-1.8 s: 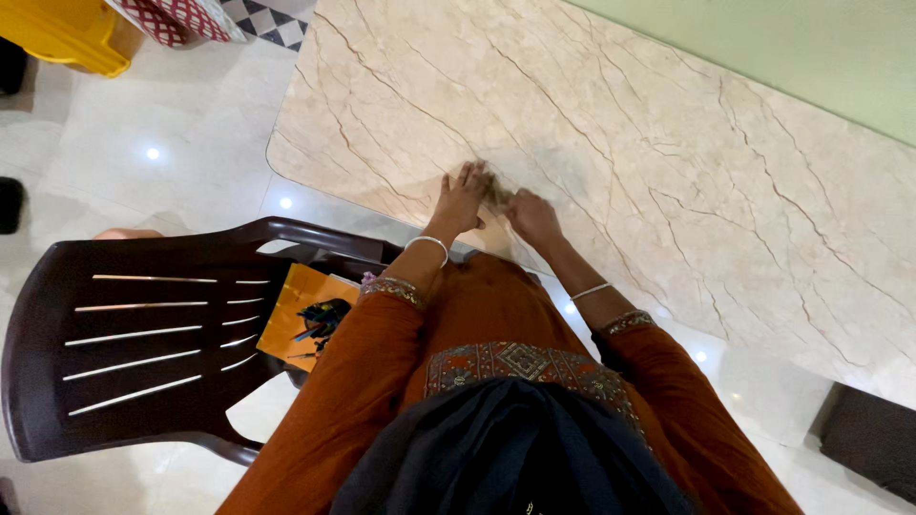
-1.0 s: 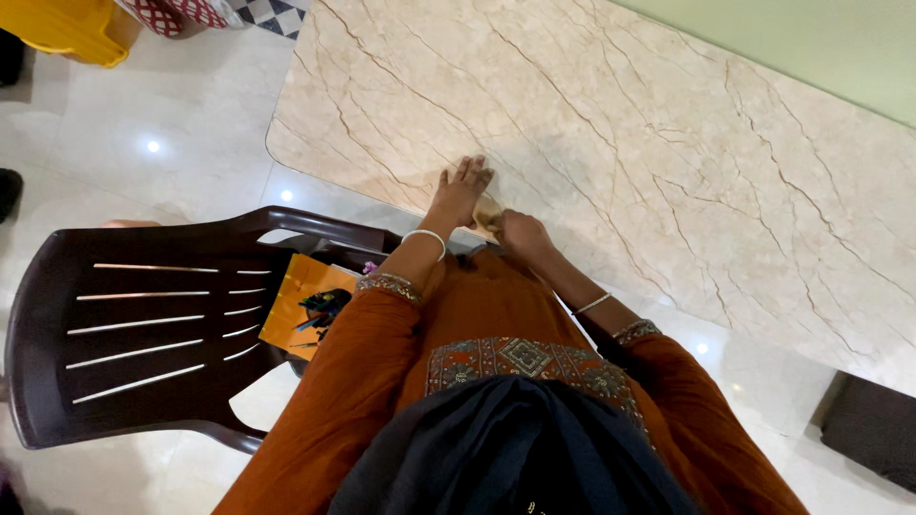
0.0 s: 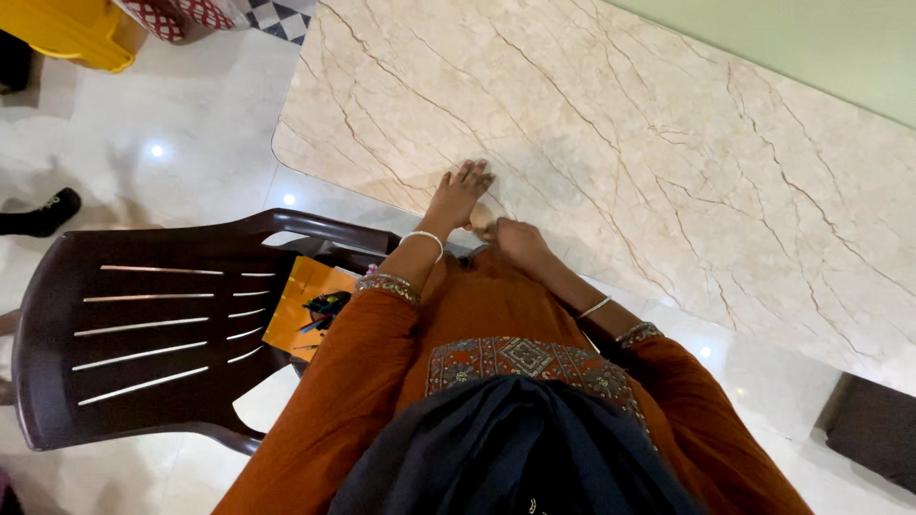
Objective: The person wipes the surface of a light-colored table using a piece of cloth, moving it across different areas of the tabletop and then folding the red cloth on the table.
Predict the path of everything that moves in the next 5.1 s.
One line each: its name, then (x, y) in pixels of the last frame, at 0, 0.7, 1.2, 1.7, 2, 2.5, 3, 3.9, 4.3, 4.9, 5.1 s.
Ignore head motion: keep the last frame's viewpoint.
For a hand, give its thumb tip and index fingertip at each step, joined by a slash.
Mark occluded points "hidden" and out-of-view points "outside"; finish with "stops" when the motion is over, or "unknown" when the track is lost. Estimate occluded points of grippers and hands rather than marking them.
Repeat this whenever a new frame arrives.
small olive-brown wiping cloth: (485, 230) (481, 236) (497, 184) (508, 109) (526, 61) outside outside (513, 71) (516, 71) (510, 86) (512, 102)
left hand: (467, 225)/(493, 174) (465, 224)/(490, 170) (473, 204)/(491, 148) (483, 156)/(498, 98) (496, 117)/(507, 56) (515, 89)/(530, 12) (517, 87)/(531, 10) (492, 114)/(502, 62) (493, 122)/(495, 61) (485, 141)/(492, 81) (486, 141)/(489, 84)
right hand: (488, 239)/(492, 235) (489, 239)/(487, 234) (502, 197)/(497, 192) (508, 134)/(506, 124) (522, 86)/(519, 79) (558, 6)/(554, 1) (554, 14)/(551, 1) (523, 89)/(516, 84) (521, 85)/(515, 81) (523, 92)/(515, 85) (518, 111)/(505, 100)

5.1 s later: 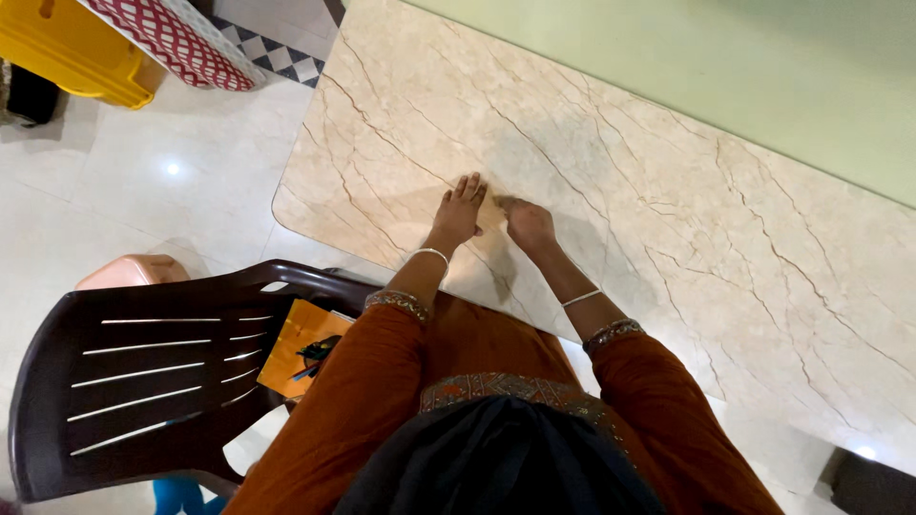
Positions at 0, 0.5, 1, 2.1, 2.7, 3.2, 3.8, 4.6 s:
small olive-brown wiping cloth: (504, 203) (502, 194) (498, 213) (480, 251) (487, 242) (484, 273) (489, 259) (485, 250)
left hand: (479, 234)/(483, 183) (478, 238)/(480, 189) (478, 240)/(482, 190) (470, 248)/(484, 194) (464, 253)/(484, 196) (465, 256)/(482, 196) (468, 252)/(483, 194) (468, 245)/(486, 185)
right hand: (509, 212)/(498, 201) (512, 201)/(509, 196) (508, 228)/(508, 228) (486, 256)/(488, 257) (497, 249)/(492, 246) (492, 273)/(487, 264) (498, 260)/(489, 256) (494, 255)/(486, 248)

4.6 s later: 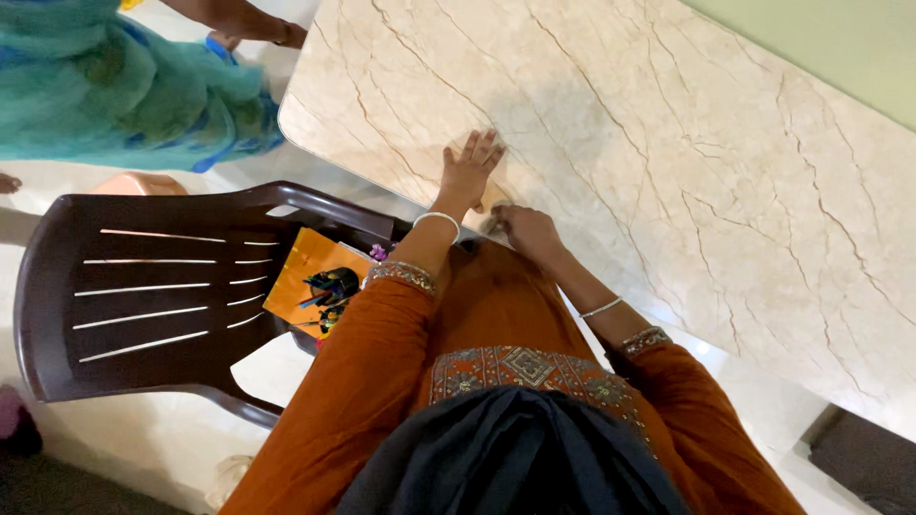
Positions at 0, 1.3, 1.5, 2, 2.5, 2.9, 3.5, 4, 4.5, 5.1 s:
small olive-brown wiping cloth: (495, 219) (535, 89) (556, 49) (570, 24) (564, 30) (533, 75) (519, 131) (518, 128) (514, 142) (514, 149)
left hand: (477, 211)/(503, 145) (501, 177)/(507, 99) (501, 176)/(512, 97) (502, 172)/(514, 96) (507, 176)/(518, 96) (507, 178)/(517, 96) (502, 179)/(511, 106) (499, 185)/(505, 115) (493, 197)/(499, 129) (490, 199)/(499, 137)
right hand: (504, 225)/(496, 216) (529, 115)/(530, 103) (553, 73)/(549, 62) (572, 38)/(568, 31) (565, 37)/(564, 28) (537, 87)/(538, 86) (521, 139)/(520, 135) (529, 143)/(522, 134) (526, 156)/(518, 146) (528, 165)/(520, 149)

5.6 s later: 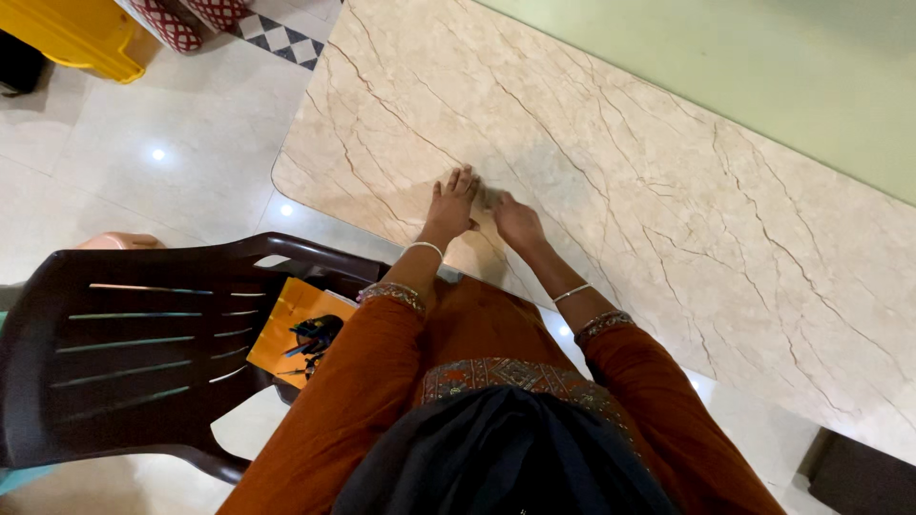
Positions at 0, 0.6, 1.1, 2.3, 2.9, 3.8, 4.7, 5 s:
small olive-brown wiping cloth: (491, 197) (487, 198) (479, 209) (485, 210) (481, 224) (476, 245) (488, 233) (486, 237)
left hand: (475, 229)/(476, 176) (466, 233)/(477, 177) (464, 233)/(478, 179) (465, 236)/(478, 177) (454, 235)/(478, 179) stops
right hand: (495, 211)/(495, 204) (494, 207)/(501, 201) (482, 220)/(479, 218) (493, 228)/(490, 221) (491, 234)/(484, 228) (482, 256)/(479, 250) (498, 234)/(500, 231) (497, 237)/(489, 234)

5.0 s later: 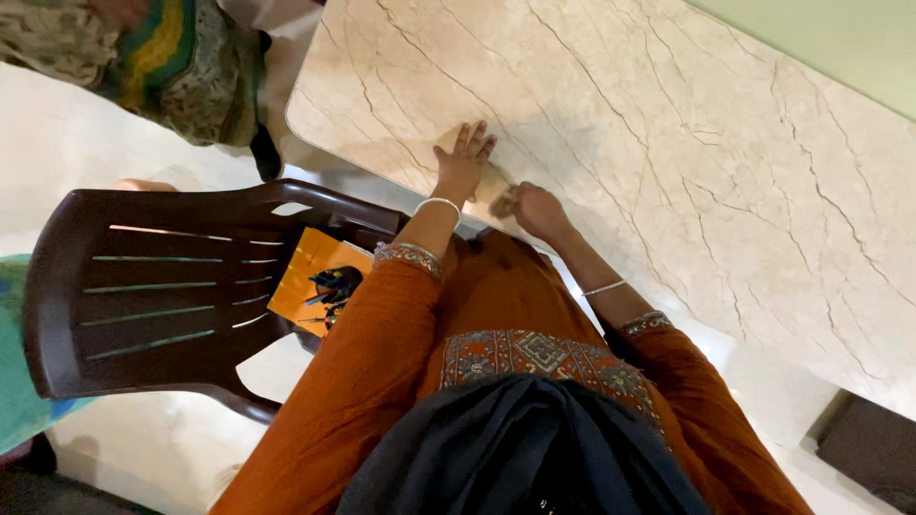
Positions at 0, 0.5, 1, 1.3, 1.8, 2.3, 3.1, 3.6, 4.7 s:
small olive-brown wiping cloth: (502, 203) (514, 197) (537, 171) (534, 163) (537, 130) (561, 48) (568, 19) (555, 26) (536, 115)
left hand: (469, 200)/(494, 136) (483, 203)/(490, 125) (502, 189)/(491, 105) (501, 192)/(493, 105) (510, 180)/(486, 94) (517, 168)/(492, 80) (520, 160)/(499, 67) (522, 158)/(497, 67) (516, 175)/(524, 95)
right hand: (514, 204)/(506, 200) (526, 200)/(519, 194) (540, 191)/(535, 187) (531, 187)/(529, 171) (535, 154)/(531, 139) (555, 73)/(553, 62) (567, 37)/(564, 30) (565, 44)/(552, 27) (549, 132)/(539, 121)

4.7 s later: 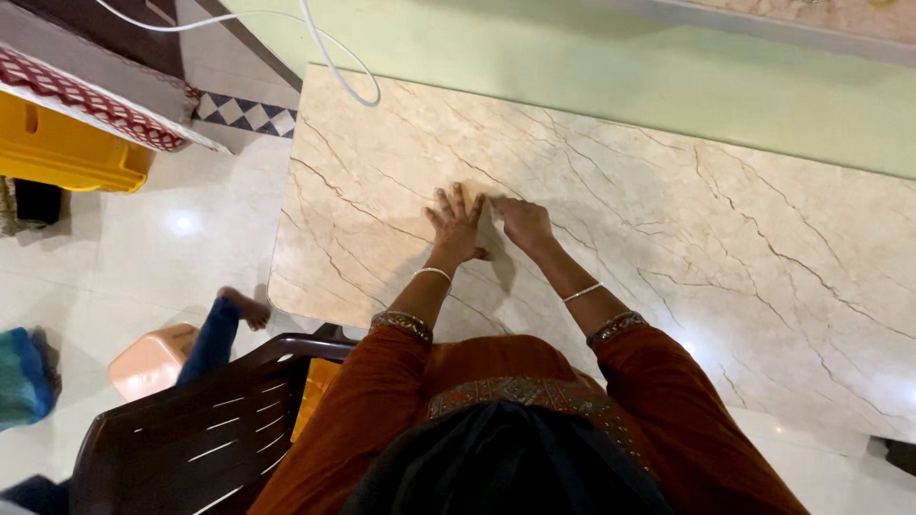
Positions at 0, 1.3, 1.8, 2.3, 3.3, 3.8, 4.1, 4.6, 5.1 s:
small olive-brown wiping cloth: (495, 205) (514, 231) (525, 228) (520, 246) (519, 249) (520, 239) (515, 224) (529, 156) (542, 119)
left hand: (491, 259)/(479, 191) (493, 272)/(500, 221) (493, 276)/(498, 224) (502, 287)/(509, 238) (498, 289)/(506, 240) (490, 283)/(501, 232) (494, 264)/(503, 214) (512, 238)/(517, 179) (519, 214)/(523, 153)
right hand: (510, 216)/(500, 208) (521, 239)/(515, 235) (538, 239)/(525, 227) (529, 253)/(518, 245) (533, 265)/(516, 251) (528, 251)/(520, 239) (524, 247)/(512, 227) (529, 171)/(522, 166) (546, 133)/(537, 116)

